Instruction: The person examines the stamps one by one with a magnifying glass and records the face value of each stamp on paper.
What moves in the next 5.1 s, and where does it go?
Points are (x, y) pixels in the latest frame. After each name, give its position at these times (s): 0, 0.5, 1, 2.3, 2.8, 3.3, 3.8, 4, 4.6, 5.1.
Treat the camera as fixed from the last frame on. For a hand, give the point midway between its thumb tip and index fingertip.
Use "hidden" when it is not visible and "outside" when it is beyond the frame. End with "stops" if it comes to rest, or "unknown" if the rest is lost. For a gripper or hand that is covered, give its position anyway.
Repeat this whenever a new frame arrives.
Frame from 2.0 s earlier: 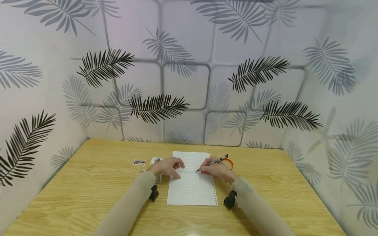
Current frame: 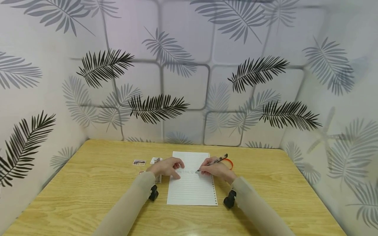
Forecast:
black pen: (212, 163) (212, 163) (216, 162) (216, 172) (231, 174) (238, 177) (242, 175) (243, 175) (246, 176) (247, 177)
right hand: (201, 166) (201, 165) (202, 159) (211, 154) (222, 158) (229, 160) (234, 159) (235, 159) stops

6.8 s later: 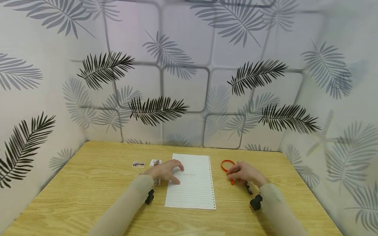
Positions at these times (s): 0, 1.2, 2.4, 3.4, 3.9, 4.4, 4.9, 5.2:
orange magnifying glass: (229, 169) (226, 167) (198, 160) (178, 162) (166, 163) (159, 163) (150, 163) (146, 163)
left hand: (184, 172) (176, 162) (152, 157) (140, 160) stops
right hand: (225, 172) (224, 169) (203, 164) (184, 165) (174, 166) (168, 164) (161, 164) (156, 165)

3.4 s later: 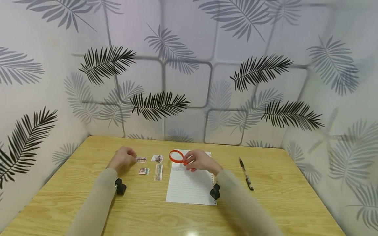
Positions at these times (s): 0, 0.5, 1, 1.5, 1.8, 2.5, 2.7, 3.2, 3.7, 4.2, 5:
orange magnifying glass: (180, 158) (168, 159) (161, 159) (153, 159) (148, 158) (143, 158) (144, 159) stops
right hand: (186, 161) (176, 161) (169, 160) (162, 160) (158, 160) (155, 160) (155, 160) (155, 160) (155, 161) (155, 161) (158, 162)

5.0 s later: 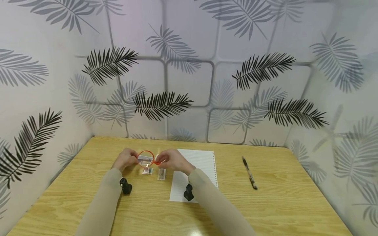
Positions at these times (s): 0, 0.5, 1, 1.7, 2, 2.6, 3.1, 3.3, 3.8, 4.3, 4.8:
orange magnifying glass: (149, 160) (164, 159) (182, 158) (203, 158) (209, 158) (218, 161) (223, 162) stops
left hand: (143, 157) (146, 155) (149, 151) (165, 147) (173, 150) (184, 154) (190, 158) (191, 162) (191, 168) stops
right hand: (161, 161) (173, 163) (186, 162) (203, 161) (208, 161) (215, 163) (219, 164) (221, 164) (221, 165) (222, 166) (225, 163)

